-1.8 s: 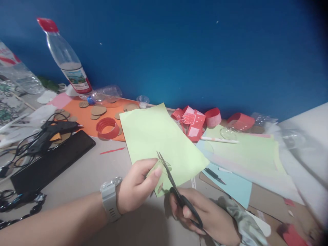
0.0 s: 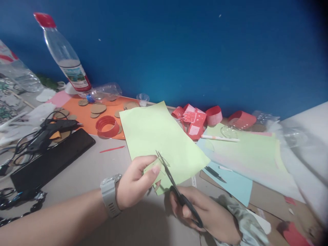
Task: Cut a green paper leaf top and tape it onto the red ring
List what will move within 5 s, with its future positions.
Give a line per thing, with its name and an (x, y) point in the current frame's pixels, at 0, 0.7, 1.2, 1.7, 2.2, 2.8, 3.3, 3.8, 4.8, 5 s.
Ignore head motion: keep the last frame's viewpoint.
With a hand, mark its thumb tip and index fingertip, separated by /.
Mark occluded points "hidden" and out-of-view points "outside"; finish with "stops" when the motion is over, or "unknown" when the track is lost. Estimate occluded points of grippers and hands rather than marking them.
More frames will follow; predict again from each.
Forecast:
black-handled scissors: (177, 191) (177, 191) (180, 188) (188, 178) (194, 172) (194, 175) (191, 173) (197, 168) (205, 169) (201, 171)
small green paper with drawn leaf outline: (159, 167) (159, 167) (154, 157) (168, 168) (172, 168) (174, 178) (170, 173) (176, 181) (181, 175) (179, 177)
left hand: (161, 162)/(157, 184) (161, 162)/(158, 184) (155, 153)/(156, 170) (168, 162)/(164, 179) (172, 168)/(169, 179) (175, 176)/(168, 192) (172, 171)/(168, 184) (176, 182)/(165, 190) (179, 184)/(174, 197) (179, 182)/(173, 198)
right hand: (180, 208)/(176, 215) (180, 205)/(177, 215) (185, 199)/(174, 207) (193, 186)/(177, 193) (179, 177)/(177, 176) (178, 179)/(181, 184) (180, 178)/(179, 185) (183, 175)/(185, 180) (187, 172)/(187, 177) (184, 174)/(186, 179)

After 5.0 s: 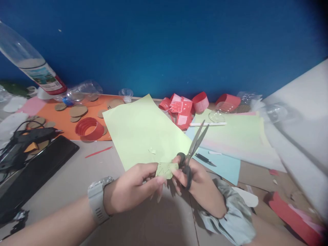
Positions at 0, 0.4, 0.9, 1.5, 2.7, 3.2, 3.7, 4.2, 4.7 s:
black-handled scissors: (188, 160) (184, 159) (172, 189) (168, 187) stops
small green paper with drawn leaf outline: (167, 170) (148, 150) (151, 155) stops
left hand: (166, 175)/(163, 191) (145, 156)/(145, 173) (148, 160)/(146, 178) (151, 166)/(151, 184) (153, 163)/(154, 179) stops
right hand: (170, 166)/(175, 171) (195, 168)/(166, 176) (178, 227)/(170, 214) (165, 207)/(168, 206) (165, 203)/(161, 206) (172, 200)/(161, 209) (172, 199)/(162, 208) (173, 201)/(162, 208) (173, 201)/(163, 209)

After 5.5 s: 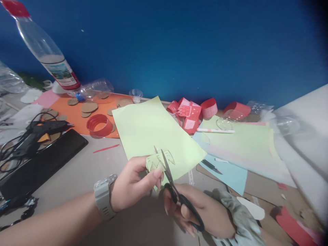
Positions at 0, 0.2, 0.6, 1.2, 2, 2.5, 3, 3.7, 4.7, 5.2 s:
left hand: (164, 167)/(158, 187) (163, 167)/(158, 187) (163, 166)/(158, 187) (162, 166)/(159, 186) (161, 164)/(157, 184) (161, 163)/(155, 183) (161, 164)/(156, 184) (160, 164)/(154, 185) (156, 160)/(153, 180) (156, 160)/(153, 180)
right hand: (177, 213)/(169, 212) (173, 212)/(168, 211) (179, 205)/(168, 210) (179, 204)/(170, 211) (175, 201)/(171, 210) (173, 199)/(171, 209) (172, 199)/(171, 209) (171, 198)/(171, 209) (174, 200)/(170, 211) (175, 201)/(170, 212)

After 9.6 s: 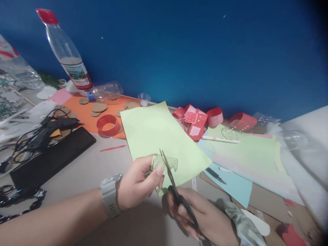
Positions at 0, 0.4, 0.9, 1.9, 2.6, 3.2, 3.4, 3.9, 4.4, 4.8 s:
small green paper with drawn leaf outline: (165, 163) (165, 163) (164, 163) (167, 164) (168, 165) (164, 155) (163, 152) (165, 158) stops
left hand: (164, 164)/(159, 185) (165, 164)/(160, 185) (165, 164)/(159, 185) (166, 166)/(160, 187) (160, 159)/(160, 170) (153, 150)/(153, 163) (155, 148)/(153, 161) (165, 161)/(158, 174) (157, 152)/(155, 178) (162, 155)/(158, 176)
right hand: (176, 202)/(174, 212) (177, 204)/(174, 213) (177, 203)/(175, 213) (182, 206)/(174, 215) (177, 204)/(173, 214) (174, 209)/(169, 214) (170, 207)/(168, 213) (181, 202)/(168, 208) (179, 201)/(168, 209) (179, 204)/(167, 209)

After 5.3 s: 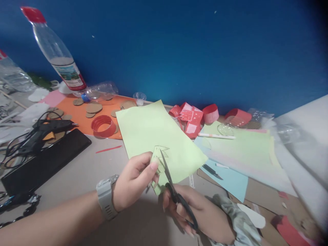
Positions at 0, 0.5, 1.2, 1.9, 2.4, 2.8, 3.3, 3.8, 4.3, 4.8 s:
right hand: (174, 203)/(165, 209) (174, 202)/(167, 213) (176, 200)/(168, 210) (175, 201)/(171, 212) (169, 200)/(172, 213) (170, 201)/(170, 213) (178, 201)/(170, 212) (176, 199)/(172, 209) (171, 196)/(174, 207) (171, 197)/(172, 206)

